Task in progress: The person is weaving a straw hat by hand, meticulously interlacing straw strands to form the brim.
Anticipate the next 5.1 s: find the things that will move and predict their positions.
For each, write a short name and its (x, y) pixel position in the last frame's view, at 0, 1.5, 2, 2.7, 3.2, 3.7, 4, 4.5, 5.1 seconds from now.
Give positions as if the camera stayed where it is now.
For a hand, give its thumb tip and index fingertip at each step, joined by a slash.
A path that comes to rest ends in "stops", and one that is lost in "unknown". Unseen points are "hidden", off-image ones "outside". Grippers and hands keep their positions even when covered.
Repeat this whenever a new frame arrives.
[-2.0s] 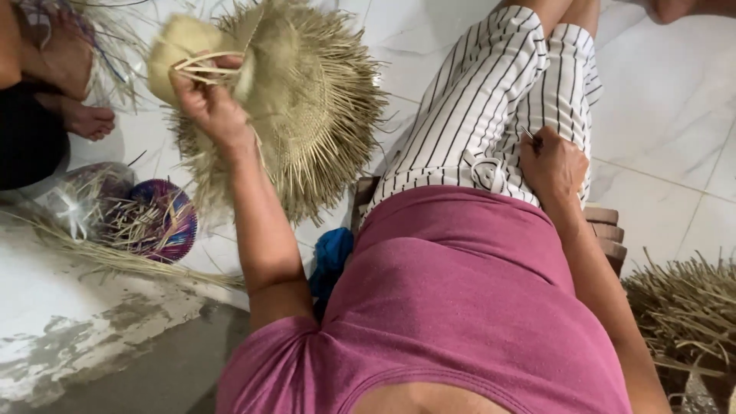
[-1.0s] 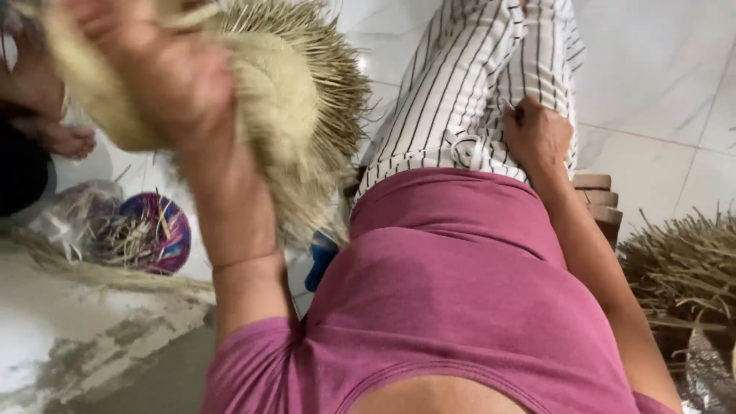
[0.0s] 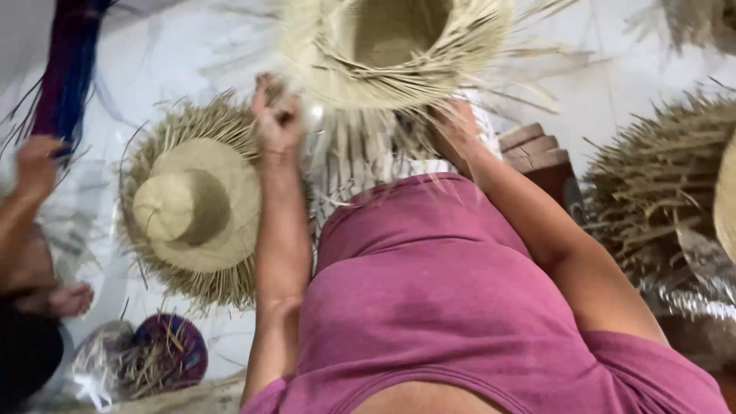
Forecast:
unfinished straw hat with loose strands: (397, 37) (486, 86) (485, 84) (470, 73) (476, 102) (468, 102) (468, 107) (459, 112) (460, 111)
small metal weaving tool: hidden hidden hidden hidden hidden hidden hidden (455, 142) (465, 157)
left hand: (260, 83)/(267, 76) (269, 121)/(264, 89) (393, 152)/(385, 157) (120, 210)/(112, 224) (383, 150)/(365, 99) (385, 126)/(384, 131) (304, 98)/(354, 73) (426, 172)/(423, 163) (311, 168)/(302, 151)
right hand: (429, 118)/(426, 101) (530, 168)/(533, 180) (526, 165)/(527, 167) (521, 162)/(522, 161) (521, 167)/(522, 167) (617, 168)/(624, 168) (499, 156)/(520, 119) (435, 145)/(443, 125) (440, 156)/(453, 148)

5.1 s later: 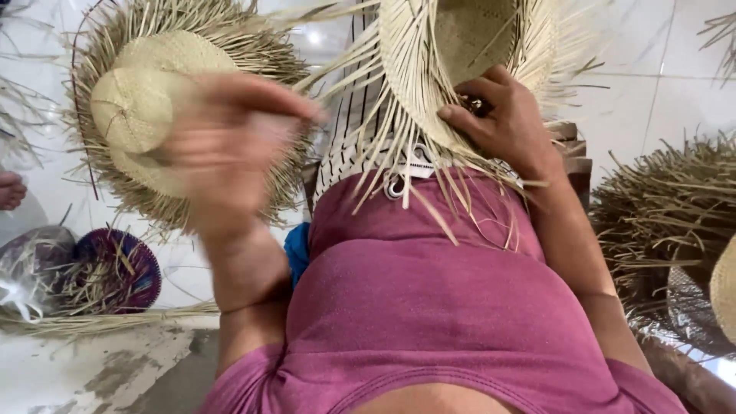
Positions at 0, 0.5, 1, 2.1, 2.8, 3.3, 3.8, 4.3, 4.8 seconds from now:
small metal weaving tool: (473, 105) (472, 85) hidden hidden hidden hidden hidden hidden hidden
left hand: (295, 117)/(282, 95) (392, 174)/(394, 95) (359, 65)/(356, 47) (390, 105)/(379, 108) (387, 94)/(381, 93) (392, 98)/(387, 94) (386, 81)/(385, 66) (381, 89)/(376, 85) (373, 97)/(369, 80)
right hand: (444, 104)/(459, 95) (446, 89)/(450, 74) (462, 101)/(444, 87) (437, 109)/(424, 91) (518, 162)/(505, 156) (531, 77)/(533, 56) (474, 118)/(470, 113) (578, 14)/(581, 21) (520, 145)/(522, 129)

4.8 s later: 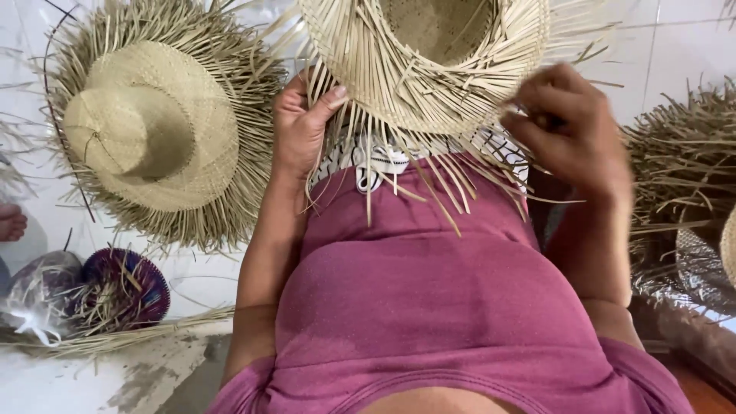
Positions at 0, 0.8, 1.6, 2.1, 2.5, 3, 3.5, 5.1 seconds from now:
unfinished straw hat with loose strands: (431, 40) (417, 35) (422, 28) (422, 29) (428, 25) (418, 28) (425, 29) (442, 26)
small metal weaving tool: hidden (423, 70) (440, 106) (443, 118) hidden hidden hidden hidden
left hand: (343, 94)/(335, 78) (404, 159)/(394, 170) (428, 116)/(431, 110) (431, 124)/(438, 122) (417, 113)/(417, 127) (449, 148)/(460, 124) (422, 309)/(458, 310) (325, 107)/(335, 109)
right hand: (505, 123)/(505, 105) (428, 94)/(421, 88) (451, 113)/(452, 102) (455, 128)/(450, 123) (549, 193)/(553, 208) outside (383, 133)/(376, 121) (422, 40)/(433, 69)

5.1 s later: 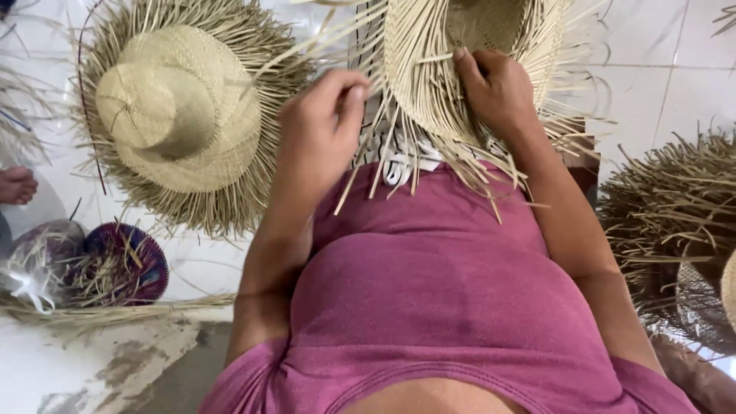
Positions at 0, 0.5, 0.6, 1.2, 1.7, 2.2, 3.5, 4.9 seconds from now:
small metal weaving tool: hidden hidden hidden (455, 48) (458, 49) (458, 43) (461, 51) (410, 76)
left hand: (367, 100)/(377, 102) (394, 100)/(397, 113) (402, 94)/(404, 107) (381, 117)/(384, 113) (326, 145)/(327, 148) (353, 139)/(360, 129) (353, 68)/(360, 65) (382, 65)/(380, 49)
right hand: (458, 54)/(462, 83) (456, 50)/(458, 78) (456, 49)/(459, 77) (452, 53)/(463, 84) (452, 54)/(464, 80) (453, 50)/(466, 79) (454, 55)/(470, 85) (421, 96)/(408, 74)

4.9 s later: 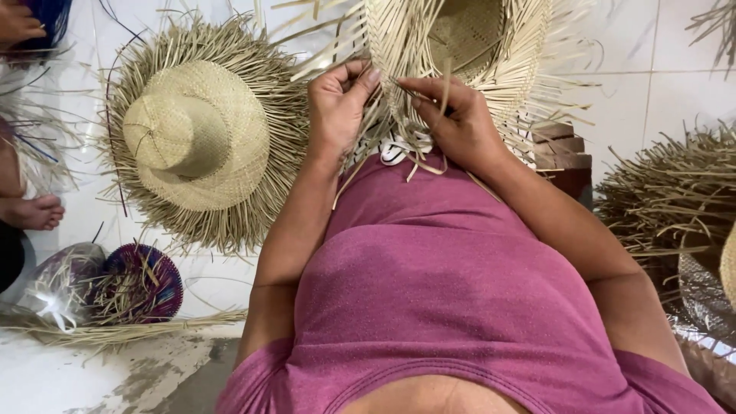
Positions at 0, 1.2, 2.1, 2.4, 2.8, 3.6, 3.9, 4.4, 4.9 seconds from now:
unfinished straw hat with loose strands: (460, 46) (454, 51) (448, 51) (448, 41) (442, 45) (448, 43) (447, 45) (435, 44) (438, 46)
small metal weaving tool: (403, 85) (401, 96) (399, 102) (396, 99) (408, 109) (410, 102) (411, 105) (399, 110) (423, 109)
left hand: (377, 78)/(374, 63) (382, 92)/(379, 78) (380, 92)/(381, 90) (384, 88)/(377, 94) (388, 93)/(392, 109) (387, 91)/(388, 118) (385, 102)/(388, 103) (380, 136)/(384, 140) (393, 120)/(409, 120)
right hand: (414, 103)/(400, 84) (416, 113)/(399, 97) (414, 111)/(401, 104) (416, 112)/(402, 105) (414, 121)/(407, 110) (428, 117)/(416, 106) (432, 119)/(419, 110) (413, 121)/(406, 111) (418, 120)/(409, 113)

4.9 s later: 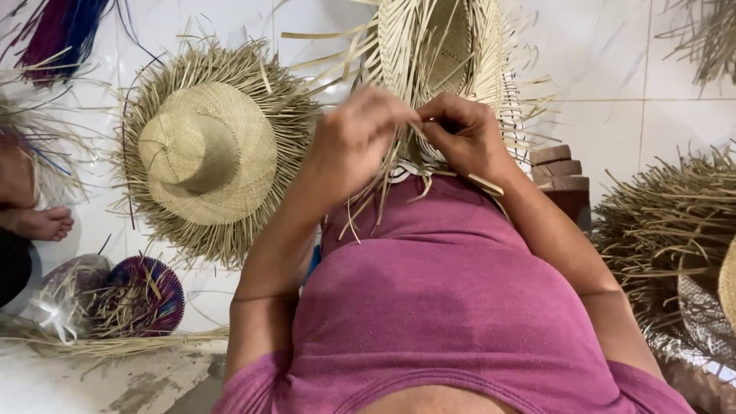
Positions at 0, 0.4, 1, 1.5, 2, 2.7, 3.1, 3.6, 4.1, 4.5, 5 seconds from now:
small metal weaving tool: (425, 120) (413, 119) (420, 114) (421, 113) (419, 112) (416, 110) (420, 115) (416, 118) (410, 119) stops
left hand: (397, 129)/(413, 129) (383, 112)/(401, 101) (390, 108)/(394, 98) (389, 113)/(400, 108) (398, 115)/(403, 110) (382, 105)/(395, 103) (396, 117)/(406, 115) (390, 114)/(391, 110) (388, 120)/(383, 110) (379, 124)/(380, 107) (390, 123)/(390, 110)
right hand: (421, 130)/(413, 123) (419, 132)/(417, 122) (428, 117)/(421, 112) (422, 132)/(424, 115) (422, 128)/(420, 111) (415, 125)/(412, 112) (414, 127)/(412, 114) (416, 127)/(415, 115) (415, 132)/(411, 121) stops

